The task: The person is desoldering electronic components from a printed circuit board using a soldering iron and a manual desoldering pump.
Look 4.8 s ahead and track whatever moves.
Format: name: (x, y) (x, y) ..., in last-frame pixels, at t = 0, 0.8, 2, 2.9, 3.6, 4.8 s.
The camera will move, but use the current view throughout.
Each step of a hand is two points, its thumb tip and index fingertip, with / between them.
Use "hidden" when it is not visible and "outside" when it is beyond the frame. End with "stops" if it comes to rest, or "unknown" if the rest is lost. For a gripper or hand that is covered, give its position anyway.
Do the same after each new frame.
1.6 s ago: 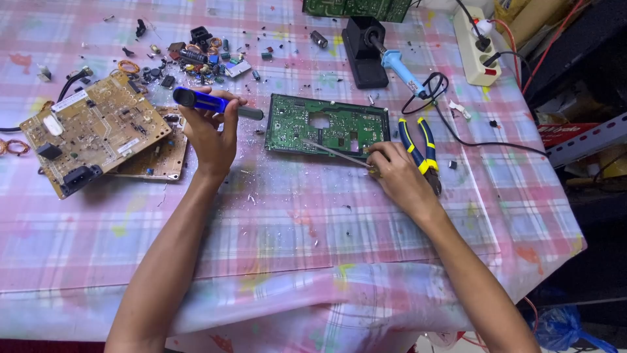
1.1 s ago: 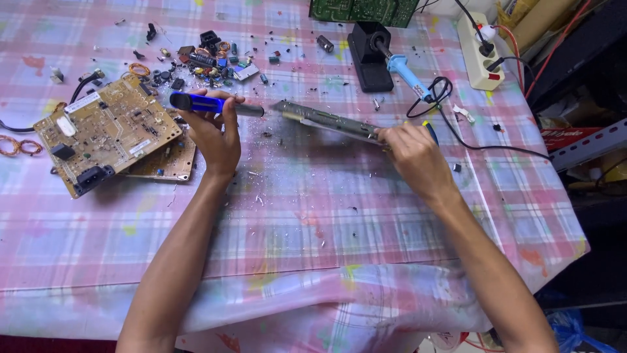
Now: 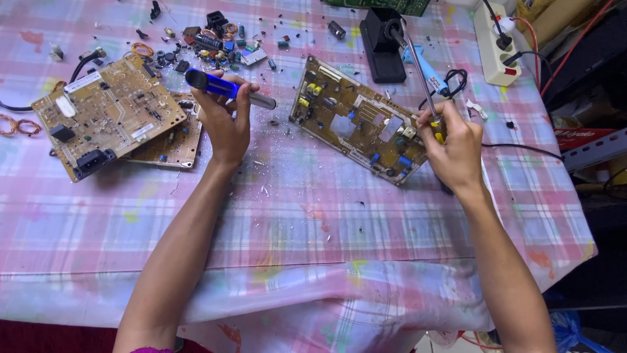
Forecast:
green and brown circuit board: (359, 121) (356, 123) (353, 143) (354, 142) (354, 141) (337, 112)
blue and silver desoldering pump: (235, 90) (235, 90) (257, 101) (247, 99) (248, 101) (243, 91)
yellow-handled flathead screwdriver: (430, 101) (414, 122) (389, 185) (389, 184) (388, 183) (383, 136)
left hand: (244, 84)/(222, 74) (246, 84)/(224, 72) (270, 92)/(249, 80) (259, 88)/(234, 82) (261, 90)/(237, 82) (255, 80)/(227, 69)
right hand: (421, 122)/(421, 121) (417, 131)/(423, 135) (397, 181)/(392, 171) (395, 181)/(391, 173) (396, 178)/(391, 171) (382, 144)/(387, 140)

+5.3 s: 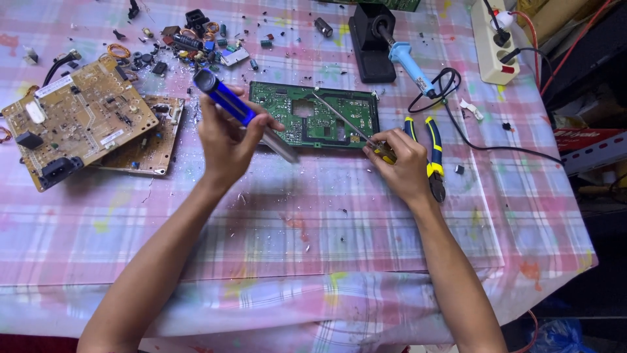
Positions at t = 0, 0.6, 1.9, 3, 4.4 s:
green and brown circuit board: (313, 117) (313, 117) (313, 117) (319, 112) (316, 141)
blue and silver desoldering pump: (250, 119) (268, 127) (266, 132) (219, 109) (217, 109)
yellow-handled flathead screwdriver: (366, 140) (367, 139) (366, 141) (344, 140) (343, 116)
left hand: (268, 116)/(245, 94) (291, 129)/(268, 108) (285, 133)/(264, 115) (237, 104)/(208, 94) (233, 103)/(206, 88)
right hand: (365, 147)/(370, 142) (368, 148)/(372, 143) (368, 150)/(370, 145) (351, 139)/(352, 138) (340, 125)/(333, 111)

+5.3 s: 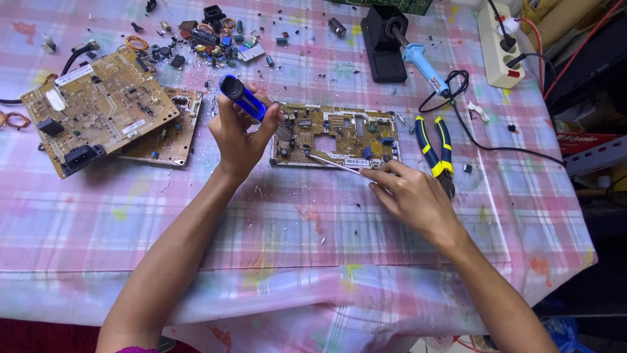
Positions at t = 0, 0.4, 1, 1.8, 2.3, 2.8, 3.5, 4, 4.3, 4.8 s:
blue and silver desoldering pump: (261, 111) (259, 111) (261, 109) (260, 106) (259, 104) (259, 102) (259, 104) (257, 104) (258, 104) (244, 100)
yellow-handled flathead screwdriver: (364, 174) (364, 173) (371, 169) (370, 156) (359, 136) (360, 138) (354, 145) (354, 140) (354, 141) (360, 137)
left hand: (277, 106)/(255, 91) (276, 106)/(255, 90) (279, 105)/(260, 89) (276, 102)/(257, 85) (275, 100)/(254, 81) (274, 98)/(253, 80) (273, 100)/(252, 84) (272, 98)/(251, 86) (274, 99)/(253, 86) (261, 92)/(240, 81)
right hand: (373, 186)/(363, 178) (374, 186)/(364, 177) (378, 180)/(370, 172) (375, 166)/(367, 157) (361, 140)/(352, 134) (369, 144)/(359, 139) (363, 147)/(349, 148) (365, 146)/(353, 136) (366, 145)/(354, 136) (369, 145)/(361, 131)

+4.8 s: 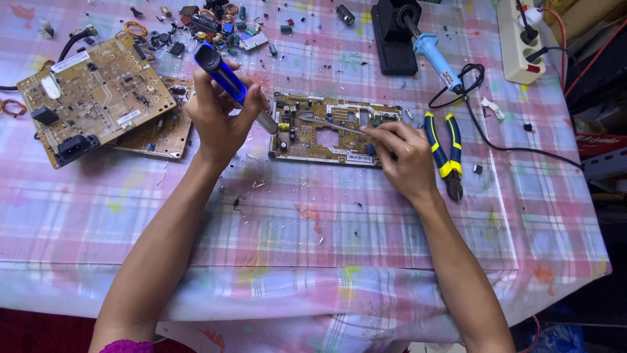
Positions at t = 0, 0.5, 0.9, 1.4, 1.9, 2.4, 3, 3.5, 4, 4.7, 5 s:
green and brown circuit board: (336, 129) (336, 129) (336, 129) (336, 129) (336, 129) (336, 129) (336, 129) (333, 127) (330, 108) (345, 155) (342, 162)
blue and silver desoldering pump: (240, 92) (246, 94) (244, 91) (240, 94) (247, 93) (246, 92) (222, 82) (213, 80) (198, 75) (207, 79) (221, 80)
yellow-handled flathead screwdriver: (364, 133) (360, 137) (355, 136) (345, 141) (338, 131) (338, 133) (391, 174) (363, 163) (371, 131) (366, 118) (362, 125)
left hand: (258, 85)/(236, 72) (264, 89)/(240, 76) (261, 86)/(239, 73) (259, 87)/(238, 73) (262, 84)/(245, 69) (262, 86)/(245, 70) (236, 72)/(213, 64) (222, 68)/(203, 63) (205, 59)/(183, 56) (212, 61)/(192, 59) (230, 65)/(211, 61)
right hand: (374, 142)/(366, 127) (372, 146)/(359, 133) (365, 140)/(350, 129) (349, 139)/(339, 135) (339, 129)/(330, 132) (350, 138)/(332, 129) (389, 167)/(390, 156) (355, 163)/(361, 147) (379, 110)/(380, 107) (374, 124)/(369, 120) (365, 134)/(362, 124)

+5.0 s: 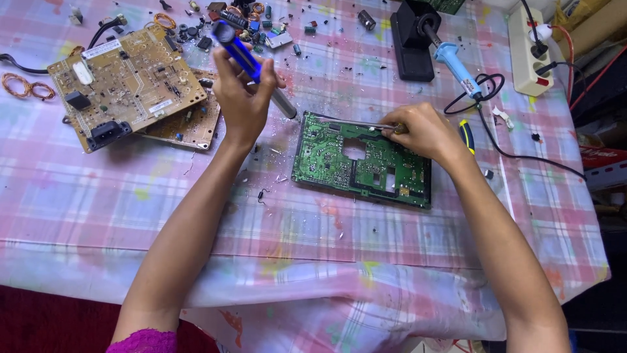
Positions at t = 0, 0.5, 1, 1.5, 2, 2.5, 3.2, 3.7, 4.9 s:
blue and silver desoldering pump: (258, 74) (301, 95) (294, 128) (293, 120) stops
yellow-handled flathead screwdriver: (382, 126) (385, 147) (396, 148) (373, 143) (371, 136) (363, 145) (359, 138) (353, 127) (410, 136)
left hand: (269, 59)/(251, 55) (302, 92)/(312, 87) (268, 148)/(287, 140) (309, 192)/(313, 190) (320, 178)/(321, 177) (350, 220)/(347, 202) (355, 218)/(344, 201) (341, 218)/(346, 213) (341, 215)/(342, 209)
right hand: (385, 134)/(381, 124) (385, 153)/(381, 141) (398, 156)/(392, 147) (380, 155)/(361, 140) (381, 148)/(364, 135) (373, 155)/(353, 143) (366, 144)/(348, 139) (352, 128)/(347, 137) (387, 154)/(397, 138)

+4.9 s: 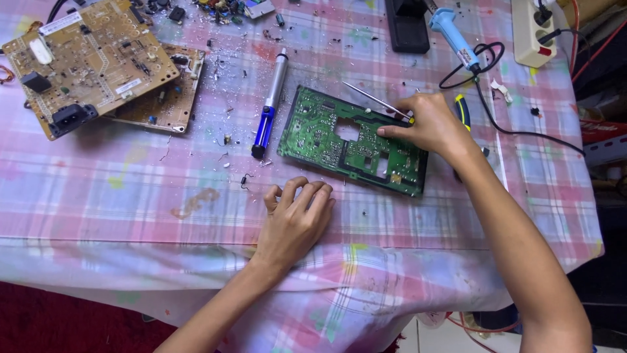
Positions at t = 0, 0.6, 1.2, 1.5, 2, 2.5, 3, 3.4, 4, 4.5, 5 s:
green and brown circuit board: (355, 140) (329, 148) (319, 146) (298, 129) (287, 125) stops
yellow-handled flathead screwdriver: (402, 114) (378, 156) (422, 141) (433, 141) (419, 142) (414, 138) (409, 119) (405, 114) (404, 108) (424, 99) (404, 120)
left hand: (328, 200)/(329, 194) (338, 208)/(332, 193) (354, 224)/(342, 205) (301, 211)/(310, 205) (302, 184)/(306, 171) (303, 181)/(305, 167) (295, 168)/(299, 170) (298, 173)/(299, 182) (298, 173)/(298, 181) (302, 174)/(297, 182) (304, 176)/(301, 181)
right hand: (378, 134)/(388, 117) (372, 156)/(374, 133) (421, 143)/(413, 136) (432, 143)/(423, 136) (419, 148)/(403, 133) (413, 144)/(399, 134) (413, 124)/(400, 125) (404, 120)/(404, 134) (404, 109)/(404, 121) (424, 99)/(401, 110) (401, 121)/(395, 132)

